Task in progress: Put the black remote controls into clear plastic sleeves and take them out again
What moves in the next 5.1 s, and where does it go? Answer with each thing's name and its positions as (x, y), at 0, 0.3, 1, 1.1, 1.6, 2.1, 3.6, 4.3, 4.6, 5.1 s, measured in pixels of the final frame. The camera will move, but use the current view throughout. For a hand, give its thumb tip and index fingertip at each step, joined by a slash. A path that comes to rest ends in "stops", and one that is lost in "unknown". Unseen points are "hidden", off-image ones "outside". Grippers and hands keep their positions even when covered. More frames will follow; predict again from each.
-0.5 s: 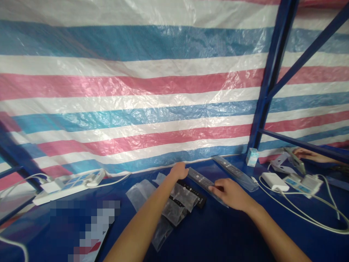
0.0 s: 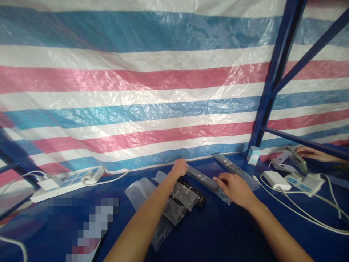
clear plastic sleeve: (206, 182) (206, 183) (213, 167) (216, 170) (195, 175) (193, 187) (202, 183) stops
clear plastic sleeve: (236, 171) (236, 171) (236, 171) (236, 171) (236, 171) (234, 169) (222, 173) (220, 165) (222, 155) (197, 158)
black remote control: (205, 180) (205, 181) (208, 176) (209, 177) (210, 183) stops
black remote control: (234, 170) (234, 170) (234, 170) (234, 170) (234, 170) (234, 169) (222, 174) (221, 167) (224, 169) (227, 172)
left hand: (186, 167)/(186, 169) (185, 167)/(186, 168) (186, 131)/(186, 135) (188, 129)/(188, 133) (165, 146)/(163, 153) (169, 166)/(171, 169) (198, 161)/(200, 158) (202, 144)/(203, 147) (213, 129)/(212, 134) (177, 142)/(176, 148)
right hand: (215, 176)/(220, 187) (216, 176)/(221, 187) (212, 190)/(216, 184) (211, 191)/(214, 186) (217, 189)/(221, 186) (230, 176)/(236, 173) (233, 170)/(238, 180) (231, 173)/(237, 175) (230, 186)/(232, 178) (234, 184)/(238, 183)

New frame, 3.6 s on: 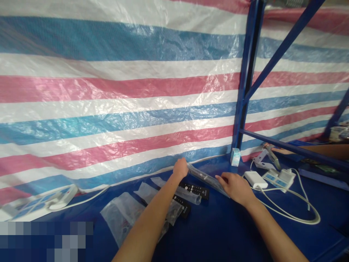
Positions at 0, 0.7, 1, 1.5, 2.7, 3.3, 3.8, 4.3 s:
clear plastic sleeve: (207, 179) (204, 171) (203, 162) (181, 166) hidden (183, 177) stops
black remote control: (207, 179) (205, 173) (208, 174) (212, 178) (220, 178) (229, 189) (226, 197) (224, 197)
left hand: (184, 168)/(186, 165) (186, 150)/(187, 153) (193, 136)/(193, 141) (160, 150)/(159, 157) unknown
right hand: (217, 175)/(222, 185) (215, 178)/(221, 179) (215, 191)/(216, 183) (219, 189)/(222, 188) (224, 186)/(229, 188) (236, 200)/(241, 206) (234, 207)/(238, 208) (230, 205)/(233, 205)

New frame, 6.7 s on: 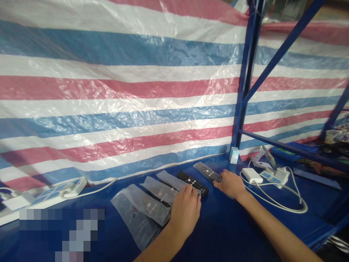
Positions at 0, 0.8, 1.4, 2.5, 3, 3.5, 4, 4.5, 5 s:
clear plastic sleeve: (161, 190) (161, 190) (161, 190) (161, 190) (161, 190) (161, 190) (161, 190) (160, 190) (177, 182)
clear plastic sleeve: (175, 182) (175, 181) (173, 176) (182, 180) (193, 188) (189, 188) (208, 171) (212, 173) (212, 173)
clear plastic sleeve: (213, 175) (222, 171) stops
black remote control: (173, 188) (173, 188) (173, 188) (173, 188) (173, 188) (173, 188) (173, 188) (178, 193) (199, 179)
black remote control: (193, 183) (198, 182) (214, 188) (203, 187) (194, 188) (190, 188) (208, 171) (211, 173) (211, 173)
black remote control: (213, 175) (221, 171) stops
left hand: (197, 196)/(197, 196) (188, 191)/(190, 191) (180, 178)/(182, 182) (197, 187)/(201, 193) (209, 201)/(212, 203) (182, 204)/(183, 206) (179, 205)/(180, 208) (173, 204)/(173, 206) (179, 195)/(181, 195)
right hand: (215, 179)/(221, 181) (204, 190)/(211, 192) (224, 191)/(227, 194) (210, 196)/(213, 199) (214, 194)/(212, 193) (195, 195)/(200, 193) (211, 178)/(216, 178) (184, 206)/(191, 198) (206, 185)/(211, 188)

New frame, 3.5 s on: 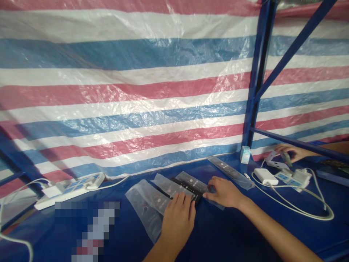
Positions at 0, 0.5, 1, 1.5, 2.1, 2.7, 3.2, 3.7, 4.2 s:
clear plastic sleeve: (172, 187) (172, 187) (169, 187) (185, 179) (185, 173) (184, 174) (188, 180) (192, 179) (196, 188)
clear plastic sleeve: (197, 186) (217, 170) (221, 172) stops
black remote control: (186, 188) (186, 188) (185, 190) (208, 177) (219, 186) (208, 187) (201, 188) (199, 186) (195, 187)
black remote control: (198, 186) (217, 170) (220, 172) stops
left hand: (190, 201)/(191, 203) (187, 202)/(188, 205) (181, 201)/(182, 203) (188, 193)/(190, 192) (190, 182)/(193, 186) (192, 182)/(195, 186) (202, 189)/(206, 193) (203, 191)/(208, 196) (192, 198)/(194, 199)
right hand: (204, 193)/(209, 191) (219, 177)/(225, 177) (192, 203)/(199, 196) (215, 184)/(220, 187) (234, 190)/(239, 194) unknown

